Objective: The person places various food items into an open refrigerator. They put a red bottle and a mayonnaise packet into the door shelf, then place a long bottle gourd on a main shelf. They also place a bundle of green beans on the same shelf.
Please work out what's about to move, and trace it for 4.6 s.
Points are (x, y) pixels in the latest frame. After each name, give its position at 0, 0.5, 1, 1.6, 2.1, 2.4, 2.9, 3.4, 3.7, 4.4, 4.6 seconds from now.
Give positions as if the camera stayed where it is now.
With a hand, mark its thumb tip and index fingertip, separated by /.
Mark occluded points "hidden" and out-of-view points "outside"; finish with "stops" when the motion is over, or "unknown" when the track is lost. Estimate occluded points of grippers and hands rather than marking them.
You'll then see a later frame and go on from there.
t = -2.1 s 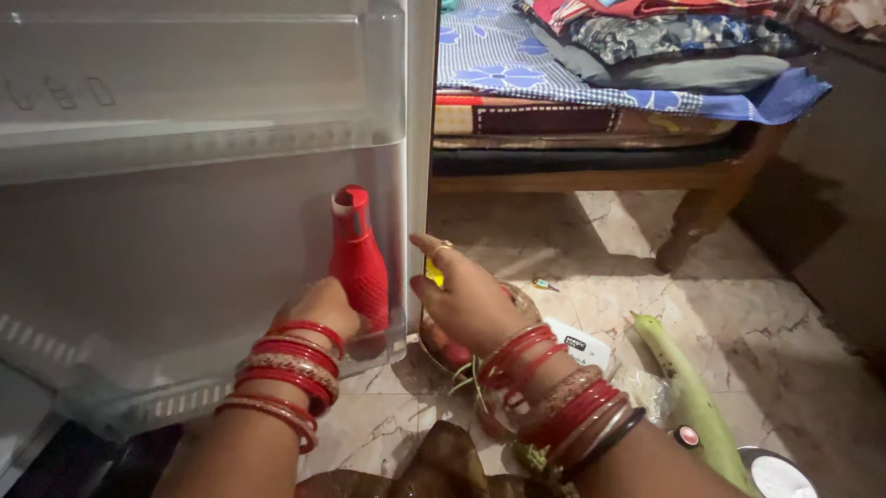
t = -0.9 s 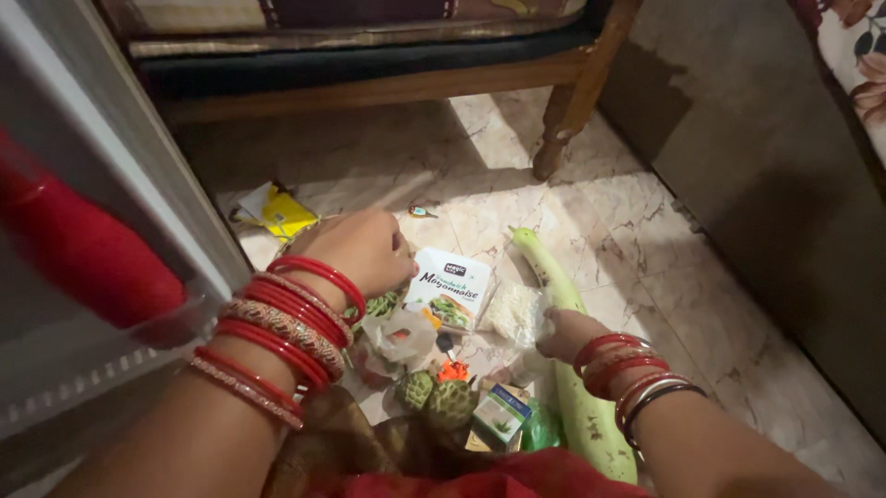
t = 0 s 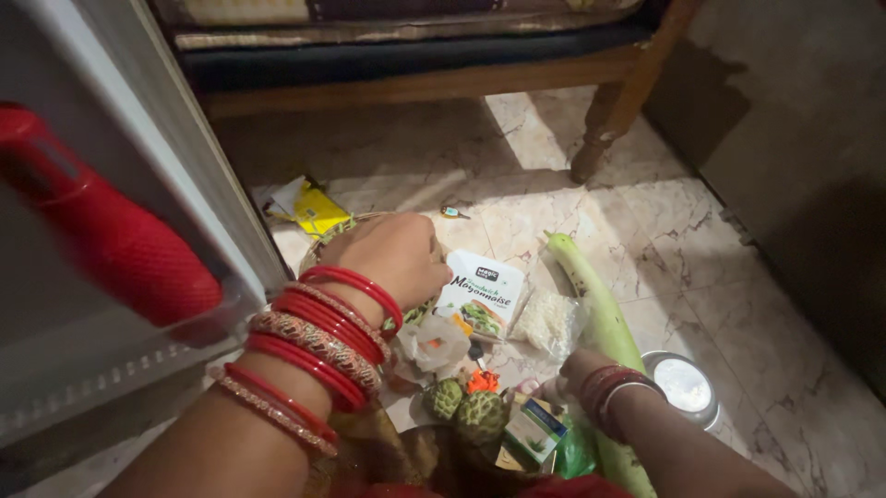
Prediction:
small glass bottle with red and black cap: hidden (568, 359) (418, 291) outside outside outside (27, 266) (76, 276) (87, 279) (100, 294) (102, 294)
left hand: (440, 274)/(420, 265) (417, 267)/(399, 252) (345, 291)/(351, 267) (208, 356)/(195, 266) outside outside (82, 269)/(45, 256) (120, 280)/(115, 282) (134, 299)/(118, 287) (128, 284)/(114, 274) (129, 286)/(110, 272)
right hand: (564, 389)/(574, 385) (576, 325)/(589, 324) (452, 232)/(470, 215) outside/(93, 187) outside (52, 227)/(81, 157) (93, 218)/(94, 138) (86, 225)/(105, 128) (87, 218)/(92, 124) (83, 219)/(80, 128) (84, 216)/(83, 117)

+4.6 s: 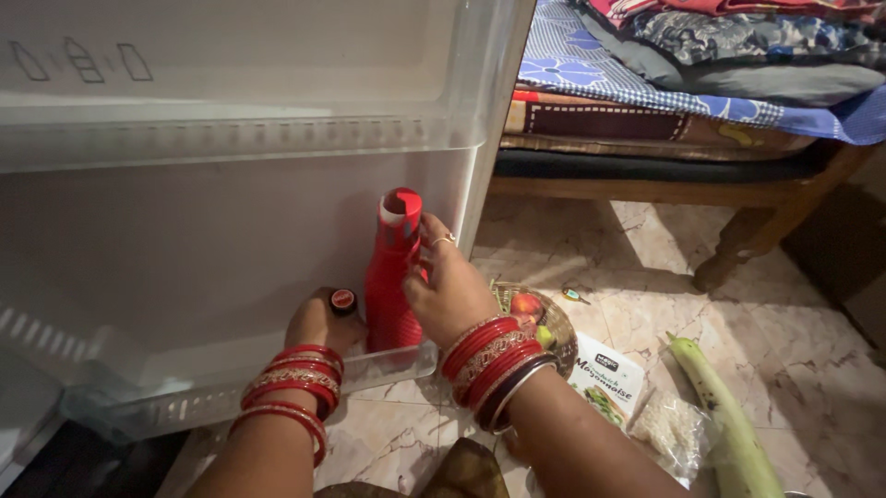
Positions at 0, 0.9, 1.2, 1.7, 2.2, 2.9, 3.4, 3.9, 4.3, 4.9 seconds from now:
left hand: (360, 320)/(343, 306) (364, 321)/(337, 291) (356, 316)/(322, 278) (393, 303)/(352, 242) (497, 327)/(472, 269) (614, 353)/(593, 312) (625, 353)/(605, 327) (612, 351)/(606, 325) (606, 336)/(594, 322) (612, 364)/(593, 335)
right hand: (409, 277)/(418, 210) (412, 278)/(423, 210) (410, 276)/(430, 207) (449, 291)/(470, 205) (530, 320)/(547, 242) (671, 350)/(679, 301) (671, 377)/(676, 330) (644, 390)/(651, 360) (651, 373)/(664, 352) (603, 391)/(618, 382)

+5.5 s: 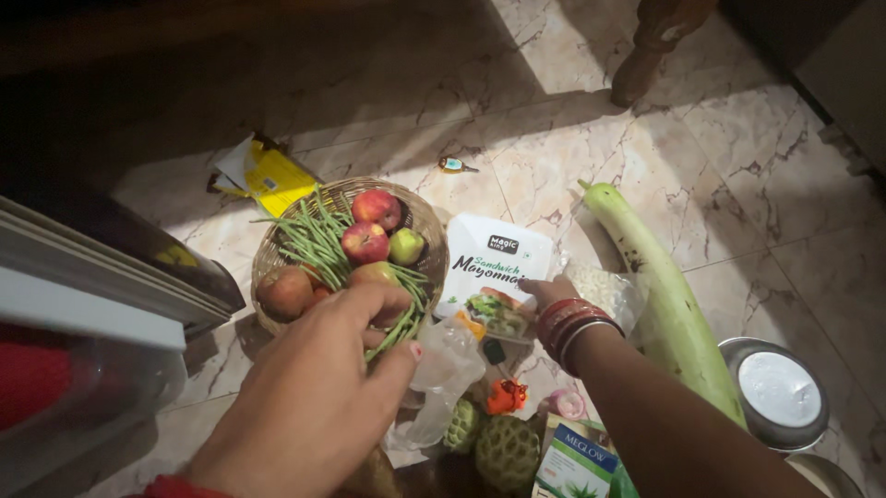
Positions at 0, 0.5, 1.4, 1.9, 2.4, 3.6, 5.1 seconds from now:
white mayonnaise pouch: (494, 278) (495, 282) (565, 271) hidden hidden hidden hidden
left hand: (412, 349)/(400, 308) (404, 359)/(396, 314) outside/(94, 378) unknown
right hand: (522, 283)/(524, 289) (523, 291)/(526, 291) (612, 185)/(603, 177) (284, 443)/(322, 359) outside/(5, 479) unknown

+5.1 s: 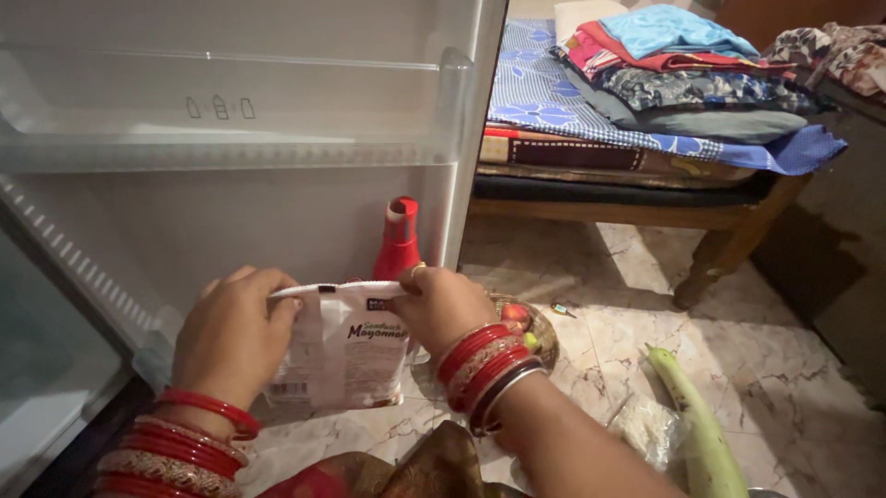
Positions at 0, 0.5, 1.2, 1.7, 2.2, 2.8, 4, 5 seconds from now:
white mayonnaise pouch: (339, 346) (273, 310) (249, 278) (249, 301) (230, 322) (230, 328) (239, 338) (239, 338)
left hand: (293, 301)/(291, 294) (223, 271)/(221, 270) (189, 249)/(185, 243) (199, 286)/(201, 273) (182, 299)/(163, 283) (215, 311)/(204, 313) (221, 311)/(205, 286) (396, 267)/(389, 245)
right hand: (394, 301)/(403, 290) (381, 301)/(394, 266) (339, 309)/(347, 277) (338, 311)/(352, 281) (349, 321)/(348, 281) (339, 317)/(343, 283) (343, 314)/(354, 287) (458, 312)/(460, 269)

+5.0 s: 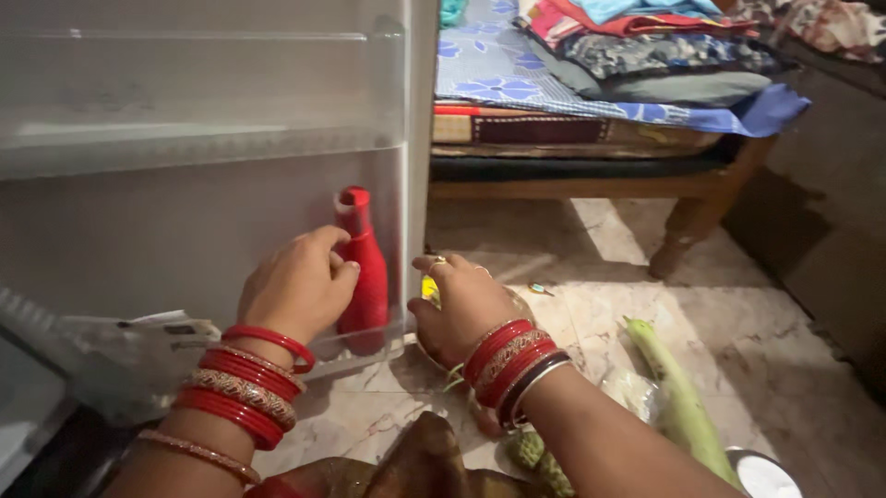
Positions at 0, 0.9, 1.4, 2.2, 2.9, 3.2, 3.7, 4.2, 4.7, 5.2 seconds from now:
long green bottle gourd: (688, 412) (688, 412) (688, 412) (688, 412) (688, 412) (688, 412) (688, 412) (691, 453) (685, 449) (693, 443)
left hand: (350, 264)/(343, 240) (506, 276)/(496, 253) (549, 292)/(540, 271) (594, 320)/(587, 294) (613, 329)/(602, 307) (631, 330)/(620, 307) (653, 336)/(641, 312) (654, 354)/(645, 332) (652, 363)/(644, 347) (649, 369)/(636, 358)
right hand: (419, 308)/(421, 261) (526, 317)/(537, 275) (560, 330)/(574, 285) (616, 374)/(630, 331) (639, 368)/(657, 333) (703, 412)/(720, 380) (697, 463)/(717, 451) (678, 492)/(698, 494) (652, 495)/(709, 490) (658, 491)/(715, 484)

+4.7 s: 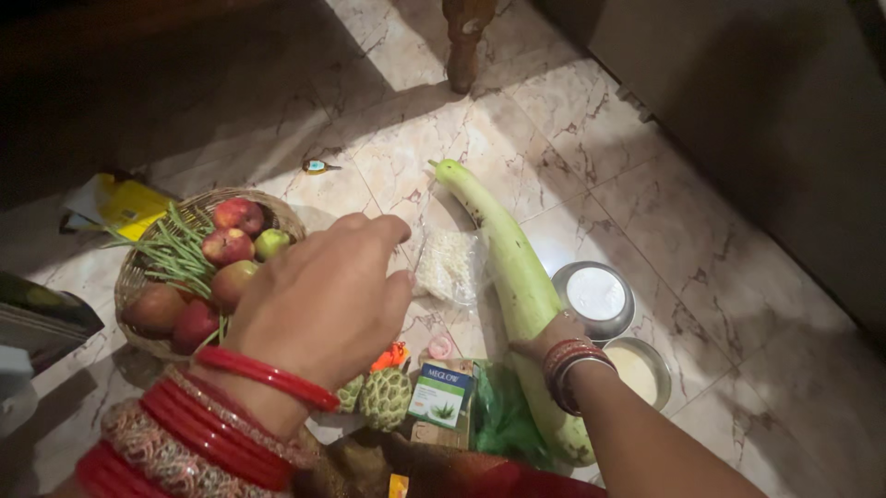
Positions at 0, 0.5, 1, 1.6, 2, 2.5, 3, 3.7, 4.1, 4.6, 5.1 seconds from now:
long green bottle gourd: (526, 297) (528, 292) (526, 292) (521, 295) (515, 310) (503, 353) (471, 330) hidden hidden hidden hidden
left hand: (398, 277)/(395, 244) (404, 280)/(395, 260) (407, 283)/(398, 259) (401, 280)/(396, 255) (386, 266)/(384, 259) (385, 267)/(376, 251) (451, 235)/(392, 164) unknown
right hand: (509, 349)/(563, 314) (510, 350)/(565, 311) (510, 332)/(558, 333) (506, 339)/(541, 310) (495, 329)/(537, 320) (507, 314)/(485, 333) (523, 196)/(460, 193) unknown

